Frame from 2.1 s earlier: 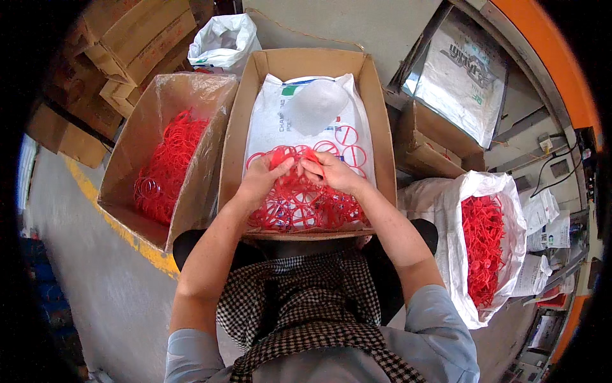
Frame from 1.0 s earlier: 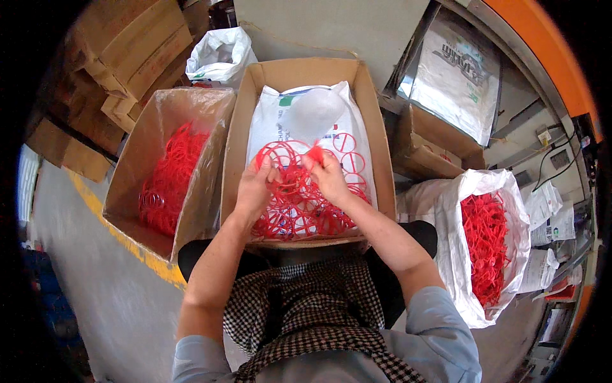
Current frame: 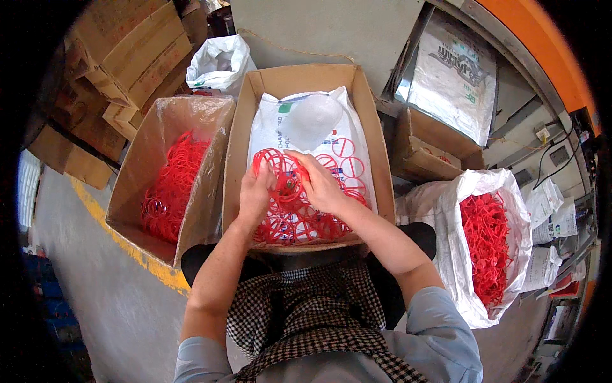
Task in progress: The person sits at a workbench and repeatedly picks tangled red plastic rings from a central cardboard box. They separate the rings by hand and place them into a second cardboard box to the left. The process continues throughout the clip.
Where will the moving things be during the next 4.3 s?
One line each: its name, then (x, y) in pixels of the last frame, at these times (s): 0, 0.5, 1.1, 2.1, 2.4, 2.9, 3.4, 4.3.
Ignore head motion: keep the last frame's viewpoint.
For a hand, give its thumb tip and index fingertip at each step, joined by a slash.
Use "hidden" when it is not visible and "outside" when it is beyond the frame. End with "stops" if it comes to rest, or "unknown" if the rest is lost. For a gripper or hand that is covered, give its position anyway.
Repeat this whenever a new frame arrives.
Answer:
bunch of red plastic rings: (274, 169) (275, 168) (270, 165) (277, 164) (274, 165) (260, 192) (163, 161) hidden
bundle of red plastic scraps: (303, 173) (308, 170) (329, 151) (326, 158) (310, 169) (304, 217) (506, 209) hidden
left hand: (265, 162)/(272, 169) (266, 160)/(272, 168) (266, 161)/(272, 168) (280, 171)/(283, 174) (272, 165)/(279, 173) (266, 198)/(268, 195) (155, 137)/(156, 144) (295, 185)/(284, 170)
right hand: (299, 174)/(292, 154) (303, 169)/(298, 154) (318, 153)/(326, 132) (306, 158)/(322, 158) (297, 170)/(301, 173) (309, 224)/(309, 217) (507, 208)/(511, 200) (340, 180)/(337, 188)

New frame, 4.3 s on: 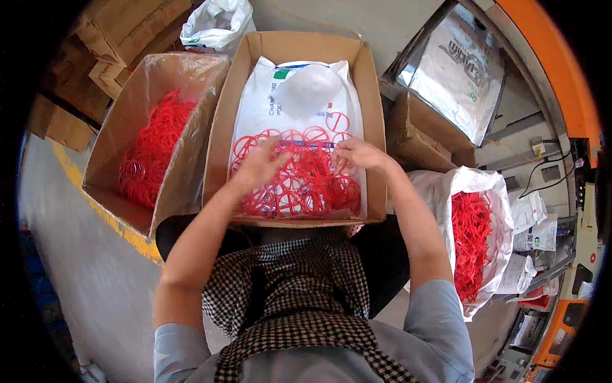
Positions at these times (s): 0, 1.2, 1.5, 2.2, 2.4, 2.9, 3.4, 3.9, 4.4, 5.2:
bunch of red plastic rings: hidden (257, 146) (253, 137) (225, 141) (238, 150) (230, 140) (230, 140) (230, 143) (236, 149) (224, 137)
bundle of red plastic scraps: hidden hidden (297, 145) (280, 152) (276, 153) (331, 128) (315, 134) (294, 140) (294, 159) (294, 126)
left hand: (288, 154)/(278, 136) (268, 147)/(273, 138) (266, 129)/(277, 148) (264, 146)/(259, 136) (265, 164)/(261, 156) (262, 136)/(260, 140) (259, 132)/(259, 136) (260, 134)/(258, 138) (264, 140)/(262, 138) (245, 122)/(253, 131)
right hand: (335, 154)/(331, 162) (280, 167)/(281, 165) (297, 124)/(292, 131) (276, 180)/(276, 176) (277, 161)/(279, 155) (316, 128)/(312, 132) (300, 136)/(297, 130) (283, 134)/(282, 136) (296, 135)/(289, 140) (285, 127)/(290, 129)

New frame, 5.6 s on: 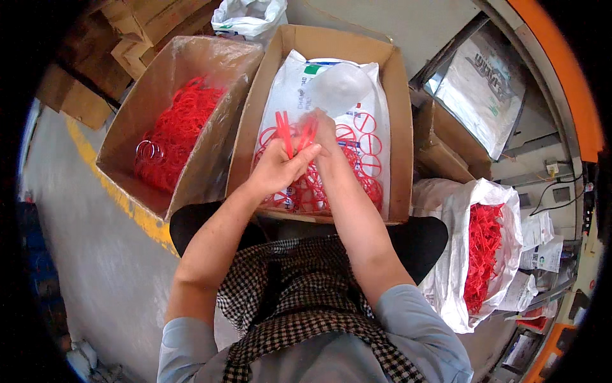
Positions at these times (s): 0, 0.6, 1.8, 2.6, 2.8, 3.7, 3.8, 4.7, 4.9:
bunch of red plastic rings: (284, 132) (271, 127) (262, 126) (248, 117) (257, 117) (230, 132) (228, 120) (256, 119) (252, 115)
bundle of red plastic scraps: (310, 128) (309, 116) (318, 135) (342, 124) (316, 133) (274, 129) (306, 104) (309, 138) (306, 135)
left hand: (313, 142)/(317, 158) (310, 147)/(309, 141) (286, 125)/(287, 119) (276, 122)/(266, 129) (285, 123)/(278, 126) (254, 145)/(244, 152) (247, 127)/(244, 136) (277, 126)/(273, 114) (273, 121)/(270, 111)
right hand: (318, 105)/(311, 112) (306, 97)/(298, 104) (303, 136)/(297, 139) (335, 128)/(334, 132) (306, 129)/(313, 134) (274, 129)/(275, 126) (290, 113)/(286, 121) (305, 137)/(313, 124) (308, 143)/(311, 129)

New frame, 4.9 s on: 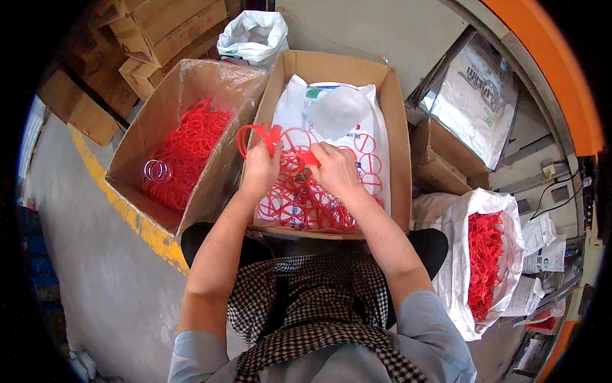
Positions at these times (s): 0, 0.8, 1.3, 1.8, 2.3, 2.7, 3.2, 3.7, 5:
bunch of red plastic rings: (259, 140) (263, 144) (277, 145) (274, 143) (266, 141) (252, 141) (216, 152) (248, 155) (251, 159)
bundle of red plastic scraps: (309, 157) (331, 158) (308, 148) (301, 150) (311, 146) (296, 149) (281, 190) (345, 140) (321, 149)
left hand: (278, 145)/(275, 135) (274, 141)/(279, 152) (295, 148)/(298, 151) (292, 145)/(293, 157) (267, 132)/(278, 138) (272, 140)/(272, 153) (252, 127)/(247, 117) (285, 150)/(284, 156) (288, 158)/(288, 157)
right hand: (311, 165)/(314, 152) (318, 150)/(313, 153) (301, 151)/(306, 140) (296, 155)/(303, 142) (326, 130)/(313, 133) (300, 127)/(292, 133) (285, 193)/(289, 186) (333, 138)/(323, 144) (311, 153)/(317, 149)

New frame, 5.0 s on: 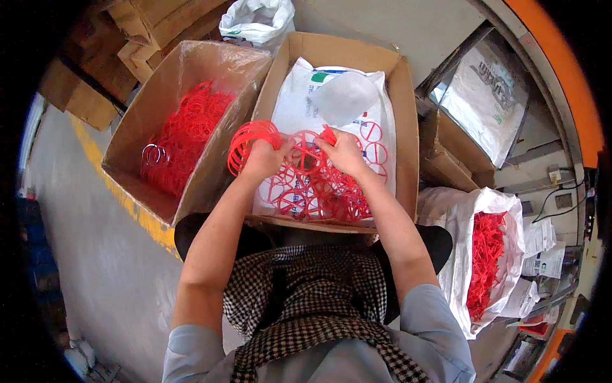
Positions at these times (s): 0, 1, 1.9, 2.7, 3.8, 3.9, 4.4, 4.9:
bunch of red plastic rings: (252, 145) (254, 141) (257, 144) (267, 151) (250, 138) (237, 136) (225, 132) (251, 136)
bundle of red plastic scraps: (328, 136) (333, 143) (317, 152) (327, 144) (306, 131) (313, 122) (281, 169) (305, 141)
left hand: (292, 145)/(292, 143) (296, 135)/(294, 149) (303, 149)/(299, 158) (297, 155)/(294, 143) (261, 138)/(264, 123) (253, 133)/(254, 122) (264, 128)/(258, 109) (286, 142)/(280, 142)
right hand: (317, 140)/(324, 136) (322, 143)/(316, 153) (320, 157)/(319, 144) (332, 149)/(324, 144) (299, 139)/(299, 144) (305, 131)/(305, 140) (284, 179)/(291, 172) (291, 149)/(291, 151)

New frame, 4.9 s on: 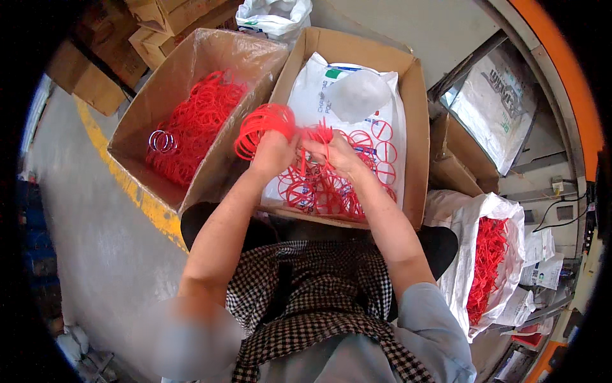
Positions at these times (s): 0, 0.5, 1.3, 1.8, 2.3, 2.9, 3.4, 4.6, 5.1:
bunch of red plastic rings: (265, 127) (238, 125) (259, 131) (260, 130) (262, 130) (265, 128) (266, 129) (226, 115) (226, 128)
bundle of red plastic scraps: (319, 135) (297, 154) (353, 128) (338, 134) (339, 132) (353, 120) (326, 134) (306, 166) (288, 163)
left hand: (300, 135)/(294, 135) (260, 99)/(269, 99) (300, 127)/(304, 127) (302, 128)/(306, 125) (298, 132)/(292, 129) (304, 127)/(302, 127) (304, 130)/(303, 127) (241, 93)/(245, 101) (243, 93)/(251, 93)
right hand: (306, 142)/(305, 144) (303, 160)/(306, 156) (341, 127)/(333, 131) (323, 141)/(323, 143) (326, 137)/(318, 140) (344, 116)/(336, 124) (309, 141)/(311, 146) (311, 166)/(314, 163) (289, 168)/(293, 165)

